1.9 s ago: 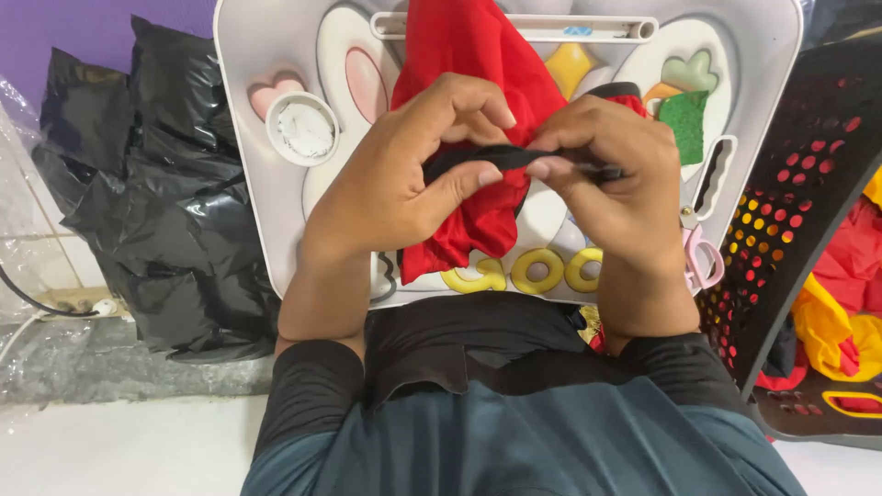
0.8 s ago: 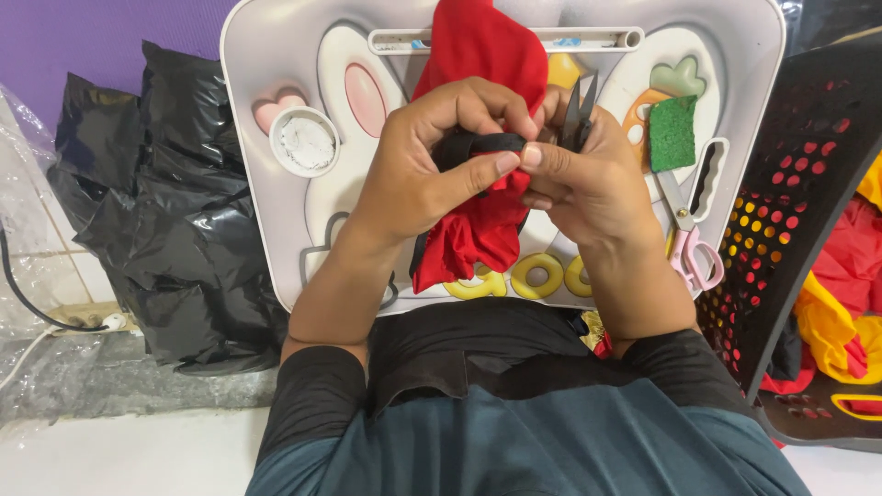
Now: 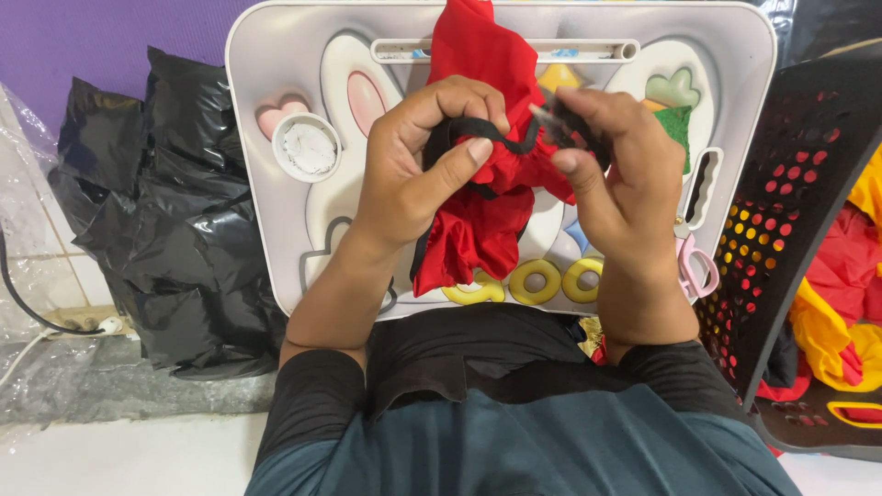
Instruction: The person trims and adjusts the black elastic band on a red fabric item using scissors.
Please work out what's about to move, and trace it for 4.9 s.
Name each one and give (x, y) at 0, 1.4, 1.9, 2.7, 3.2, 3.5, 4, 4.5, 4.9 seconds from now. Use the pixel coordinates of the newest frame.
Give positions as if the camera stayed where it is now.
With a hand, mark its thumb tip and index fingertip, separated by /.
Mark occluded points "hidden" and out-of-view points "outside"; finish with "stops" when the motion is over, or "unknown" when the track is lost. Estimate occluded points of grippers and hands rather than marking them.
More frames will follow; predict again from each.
black thread snips: (573, 127) (554, 145) (531, 150) (539, 151) (531, 152) (558, 141) (537, 148) (533, 149) (576, 125)
right hand: (552, 150)/(565, 100) (536, 163)/(552, 115) (511, 165)/(530, 127) (518, 159)/(537, 129) (510, 164)/(531, 125) (544, 155)/(557, 115) (519, 154)/(531, 124) (515, 167)/(527, 126) (577, 142)/(574, 106)

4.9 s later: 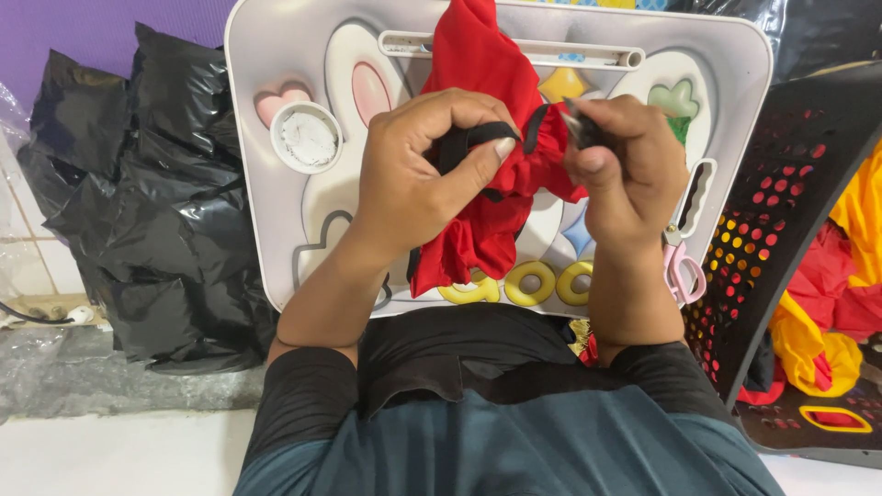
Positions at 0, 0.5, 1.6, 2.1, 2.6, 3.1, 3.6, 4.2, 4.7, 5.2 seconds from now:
black thread snips: (586, 130) (566, 139) (539, 153) (567, 141) (556, 149) (545, 156) (546, 154) (558, 158) (564, 146) (591, 129)
left hand: (503, 150)/(501, 140) (494, 153)/(495, 140) (491, 166)/(495, 148) (500, 164)/(502, 148) (505, 168)/(502, 148) (494, 170)/(507, 147) (499, 169)/(509, 145) (501, 167)/(511, 149) (503, 162)/(509, 151) (498, 156)/(496, 146)
right hand: (587, 146)/(584, 110) (550, 157)/(553, 112) (520, 172)/(535, 129) (555, 158)/(558, 120) (540, 162)/(551, 128) (525, 174)/(539, 132) (526, 161)/(545, 133) (543, 172)/(555, 132) (547, 161)/(564, 124) (582, 149)/(589, 105)

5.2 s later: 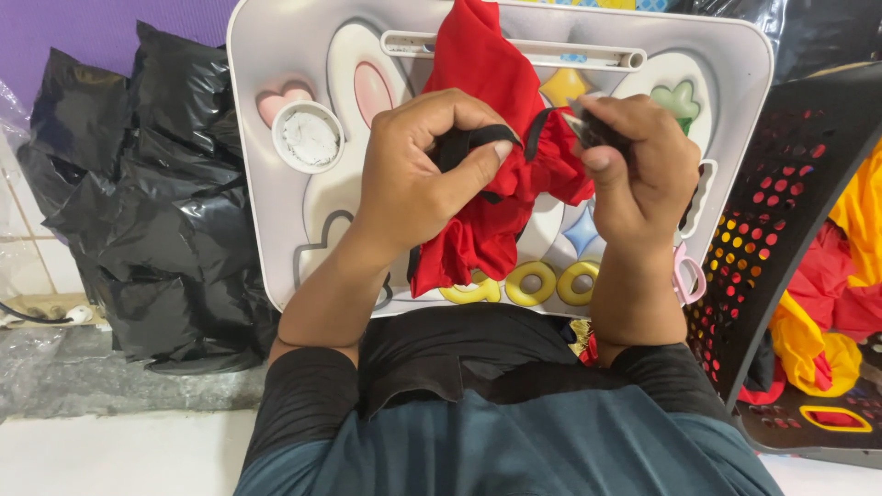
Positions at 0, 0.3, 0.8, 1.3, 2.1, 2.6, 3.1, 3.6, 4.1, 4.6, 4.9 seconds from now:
red fabric item with black elastic band: (488, 141) (487, 139) (483, 142) (483, 138) (493, 144) (502, 148) (518, 160) (511, 169) stops
black thread snips: (594, 130) (585, 128) (547, 145) (549, 145) (607, 141) (598, 154) (594, 120) (551, 147) stops
left hand: (501, 155)/(499, 145) (497, 153)/(488, 148) (498, 153)/(489, 149) (494, 150)/(488, 146) (516, 164)/(521, 145) (509, 166)/(526, 151) (510, 156)/(500, 151) (514, 152)/(507, 144) (524, 154)/(515, 149) stops
right hand: (585, 149)/(591, 105) (579, 150)/(583, 104) (533, 158)/(538, 130) (540, 165)/(537, 128) (573, 163)/(604, 112) (540, 158)/(562, 137) (591, 143)/(596, 103) (531, 165)/(556, 123) (544, 160)/(566, 129) (536, 168)/(557, 130) (537, 160)/(562, 133)

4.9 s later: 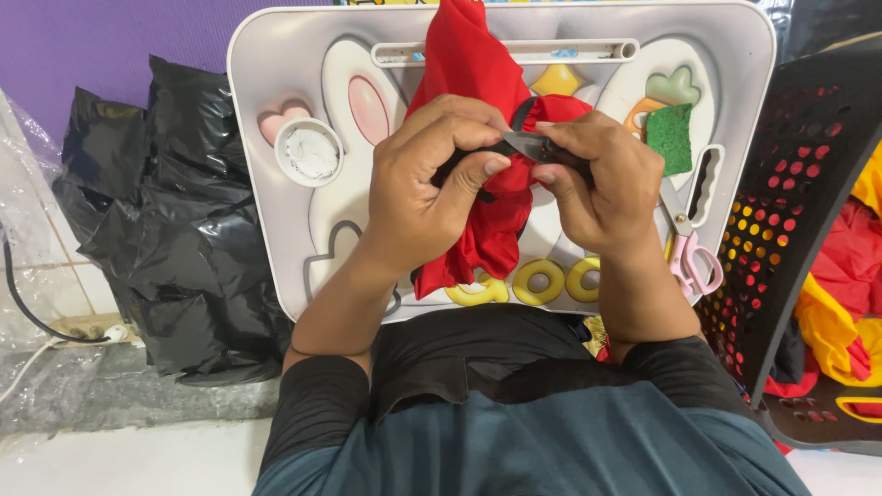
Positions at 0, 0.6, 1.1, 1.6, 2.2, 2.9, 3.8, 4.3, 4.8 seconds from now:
red fabric item with black elastic band: (496, 179) (495, 179) (497, 178) (497, 165) stops
black thread snips: (547, 150) (540, 156) (538, 155) (568, 144) (580, 132) (600, 116) (590, 199) (589, 157) (569, 119)
left hand: (509, 160)/(500, 152) (503, 157)/(497, 153) (501, 156)/(496, 154) (484, 150)/(496, 138) (490, 159)/(497, 144) (496, 166)/(504, 142) (513, 172)/(525, 160) (509, 181)/(516, 164) (493, 161)/(482, 161)
right hand: (529, 162)/(552, 133) (524, 176)/(545, 138) (525, 170)/(543, 138) (553, 162)/(562, 124) (567, 151)/(576, 111) (599, 134)/(599, 105) (551, 150)/(570, 158) (543, 162)/(562, 144) (568, 142)/(572, 105)

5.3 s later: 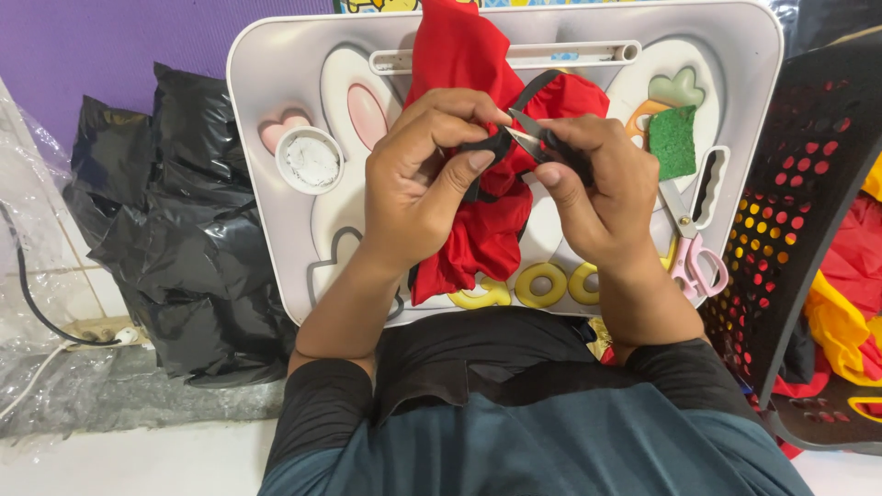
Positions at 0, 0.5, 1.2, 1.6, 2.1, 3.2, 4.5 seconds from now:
red fabric item with black elastic band: (496, 171) (496, 162) (494, 164) (497, 174) (499, 178) (503, 163) (521, 148)
black thread snips: (554, 147) (564, 140) (552, 152) (545, 159) (545, 159) (550, 152) (640, 127)
left hand: (495, 159)/(487, 155) (487, 158)/(462, 111) (496, 158)/(472, 148) (501, 162)/(473, 151) (502, 165)/(477, 158) (502, 164)/(473, 154) (561, 116)/(549, 104)
right hand: (537, 164)/(548, 130) (556, 154)/(558, 123) (539, 172)/(550, 136) (530, 176)/(545, 140) (529, 179)/(544, 141) (546, 169)/(546, 138) (584, 117)/(594, 102)

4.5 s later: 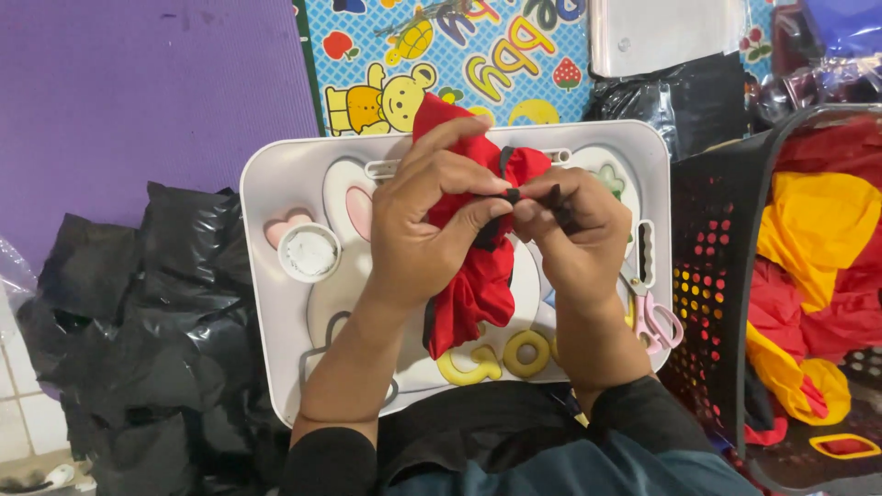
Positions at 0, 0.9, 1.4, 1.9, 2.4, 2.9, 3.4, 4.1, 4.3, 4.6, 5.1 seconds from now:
black thread snips: (562, 214) (540, 170) (546, 172) (529, 191) (525, 193) (522, 196) (524, 193) (520, 194) (532, 184) (518, 193) (523, 192)
left hand: (508, 207)/(499, 199) (495, 204)/(486, 198) (487, 192)/(480, 180) (492, 196)/(485, 178) (491, 200)/(485, 181) stops
right hand: (524, 209)/(528, 199) (507, 192)/(517, 182) (537, 189)/(538, 156) (517, 211)/(527, 174) (511, 212)/(521, 177) (506, 216)/(515, 180) (513, 215)/(519, 180) (513, 212)/(514, 184) (533, 200)/(534, 171) (511, 214)/(513, 182) (512, 204)/(516, 181)

